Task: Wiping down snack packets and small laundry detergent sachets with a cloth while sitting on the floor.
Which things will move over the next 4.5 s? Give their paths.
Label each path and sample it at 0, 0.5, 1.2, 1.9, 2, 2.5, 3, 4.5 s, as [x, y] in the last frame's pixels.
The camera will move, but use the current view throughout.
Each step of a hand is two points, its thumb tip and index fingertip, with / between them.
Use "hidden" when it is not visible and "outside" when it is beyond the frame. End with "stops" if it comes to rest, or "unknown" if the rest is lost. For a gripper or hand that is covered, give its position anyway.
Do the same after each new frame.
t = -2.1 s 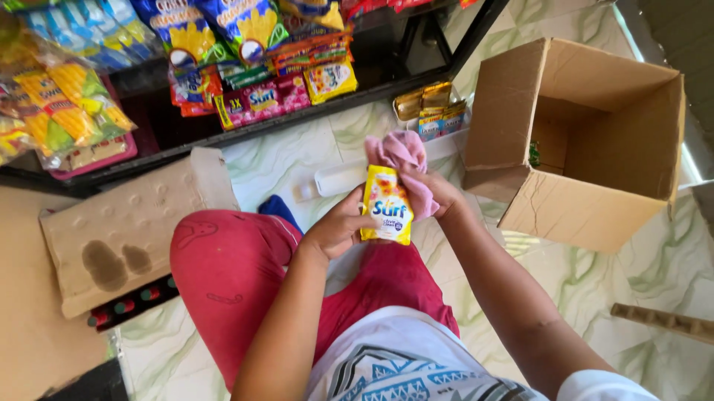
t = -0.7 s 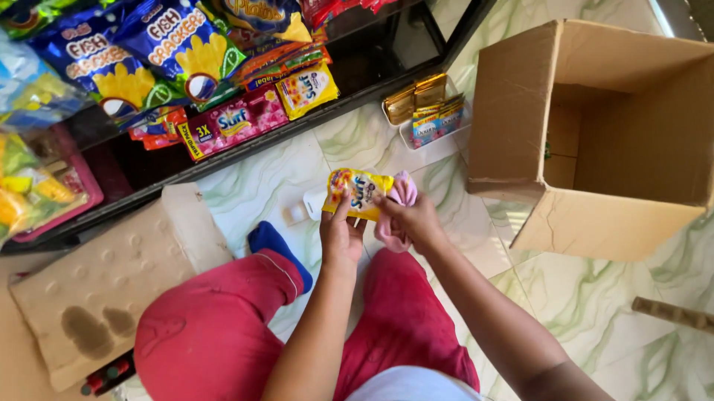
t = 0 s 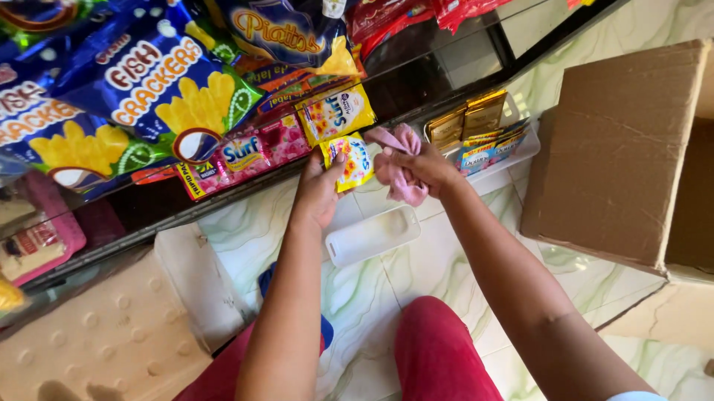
pink cloth: [399, 163] [381, 111] [477, 133] [418, 203] [406, 212] [436, 188] [429, 216] [453, 191]
yellow Surf sachet: [347, 162] [332, 113] [341, 115] stops
white plastic tray: [502, 154] [502, 154] [503, 152] [451, 183] [432, 191] [421, 202] stops
blue Downy sachet: hidden hidden hidden hidden hidden [389, 205] [387, 214] [417, 163]
left hand: [342, 157]/[339, 144] [316, 119]/[309, 111] [392, 143]/[397, 125] [377, 217]/[378, 196] [361, 222]/[364, 204] [372, 207]/[365, 198] [380, 208]/[381, 204] [388, 158]/[387, 157]
right hand: [389, 151]/[391, 153] [360, 106]/[373, 100] [470, 138]/[477, 132] [420, 224]/[416, 205] [407, 228]/[402, 208] [430, 205]/[435, 194] [426, 206]/[436, 190] [440, 163]/[441, 157]

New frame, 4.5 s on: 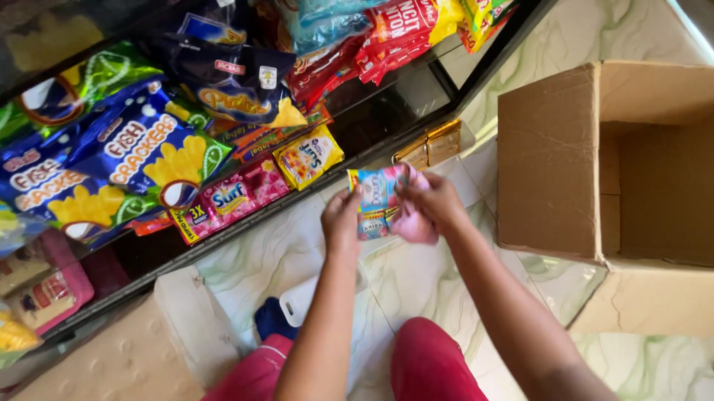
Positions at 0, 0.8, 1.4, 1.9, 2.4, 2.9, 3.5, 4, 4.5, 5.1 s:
pink cloth: [415, 212] [384, 146] [411, 227] [368, 242] [391, 329] outside [348, 352] [455, 391] [439, 222] [397, 145]
blue Downy sachet: [377, 192] [357, 132] [362, 135] [362, 135] [362, 135] [362, 135] [362, 135] [362, 135] [362, 135] hidden
blue Downy sachet: hidden [373, 229] [373, 229] [362, 261] [341, 329] [380, 388] [347, 374] [374, 299] [383, 185] [362, 122]
left hand: [356, 190]/[358, 189] [371, 158]/[359, 140] [361, 224]/[352, 216] [367, 265]/[372, 267] [334, 354]/[351, 322] outside/[414, 381] [348, 398]/[377, 354] [335, 315]/[364, 276] [364, 194]/[363, 189] [366, 160]/[357, 135]
right hand: [400, 190]/[402, 184] [368, 126]/[378, 120] [409, 209]/[418, 200] [380, 269]/[375, 252] [392, 280]/[378, 279] outside [379, 387]/[375, 343] [422, 327]/[407, 330] [413, 183]/[413, 188] [382, 118]/[387, 120]

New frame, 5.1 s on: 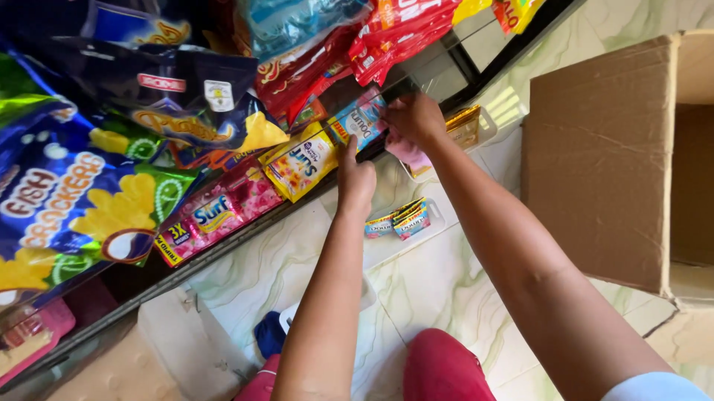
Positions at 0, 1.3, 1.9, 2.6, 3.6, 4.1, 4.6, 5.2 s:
pink cloth: [404, 147] [409, 263] [423, 323] [471, 390] outside [439, 208] [409, 146] [432, 138]
blue Downy sachet: [379, 227] [371, 255] outside outside outside [382, 175] [366, 122] [364, 119]
left hand: [366, 166]/[355, 135] [370, 261]/[365, 257] outside/[361, 383] outside [341, 387]/[346, 337] [370, 197]/[362, 181] [379, 169]/[377, 136] [388, 186]/[374, 162]
right hand: [384, 115]/[391, 116] [408, 237]/[405, 228] [441, 282]/[419, 272] [530, 345]/[470, 334] outside/[421, 372] [415, 167]/[416, 163] [391, 112]/[397, 109] [373, 114]/[391, 106]

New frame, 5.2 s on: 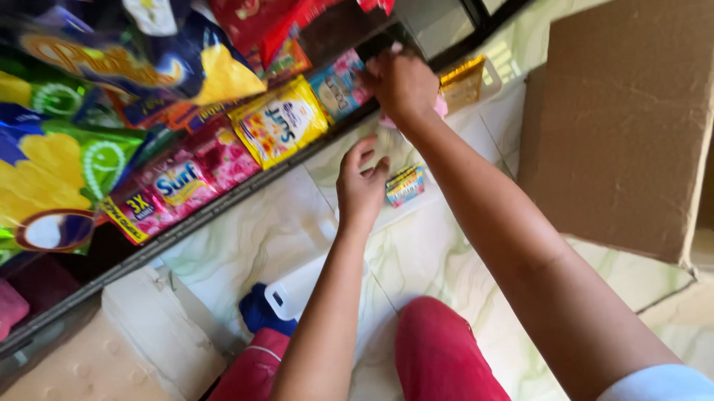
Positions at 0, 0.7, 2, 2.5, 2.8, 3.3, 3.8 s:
pink cloth: [435, 107] [447, 203] outside outside outside [495, 373] [443, 117]
blue Downy sachet: [406, 187] [406, 188] hidden outside outside outside [397, 100]
left hand: [383, 165]/[367, 136] [400, 206]/[391, 210] outside outside outside [407, 339]/[396, 309] [389, 148]/[373, 121]
right hand: [366, 77]/[387, 68] [443, 170]/[445, 174] outside outside outside [493, 340]/[479, 299] [436, 94]/[442, 95]

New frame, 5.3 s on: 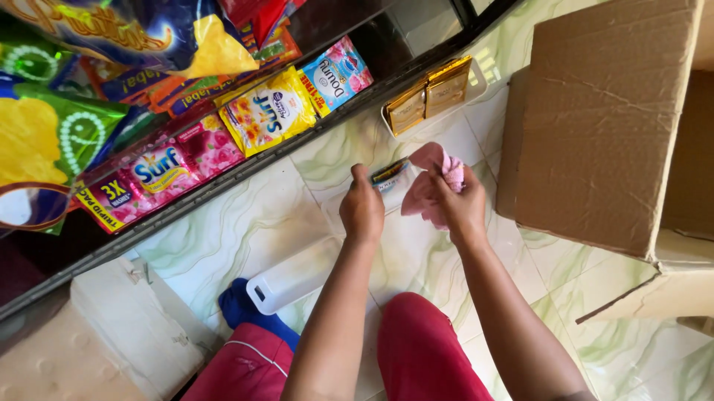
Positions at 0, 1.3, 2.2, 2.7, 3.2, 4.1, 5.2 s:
pink cloth: [431, 182] [486, 368] [488, 309] [433, 154] [383, 62] [418, 181] [400, 300]
blue Downy sachet: [389, 177] outside [422, 371] [380, 128] [331, 69] [341, 74] [341, 74]
left hand: [373, 187]/[365, 174] outside/[402, 363] [383, 322]/[398, 282] [366, 156]/[334, 127] [325, 105]/[303, 75] [374, 173]/[375, 169] [361, 388]/[387, 311]
right hand: [432, 170]/[435, 168] [508, 349]/[502, 319] [515, 257]/[484, 256] [410, 125]/[415, 115] [352, 71]/[368, 38] [426, 162]/[430, 163] [385, 347]/[383, 300]

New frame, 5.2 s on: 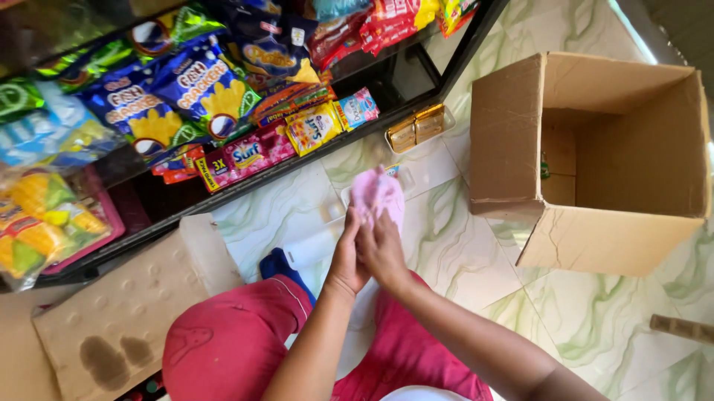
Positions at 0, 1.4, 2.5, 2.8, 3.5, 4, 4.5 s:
pink cloth: [377, 197] [393, 253] [386, 118] [377, 115] [418, 121] [414, 119] [408, 115]
blue Downy sachet: hidden [362, 253] [362, 109] [358, 108] [360, 110] [357, 111] [353, 115]
left hand: [355, 213]/[370, 196] [338, 244]/[359, 221] [365, 124]/[343, 106] [360, 129]/[344, 112] [355, 134]/[348, 114] [339, 144]/[328, 115] [331, 146]/[326, 114]
right hand: [368, 217]/[369, 203] [382, 226]/[377, 221] [385, 110]/[388, 98] [376, 110]/[379, 94] [377, 123]/[380, 100] [370, 126]/[367, 102] [364, 130]/[361, 103]

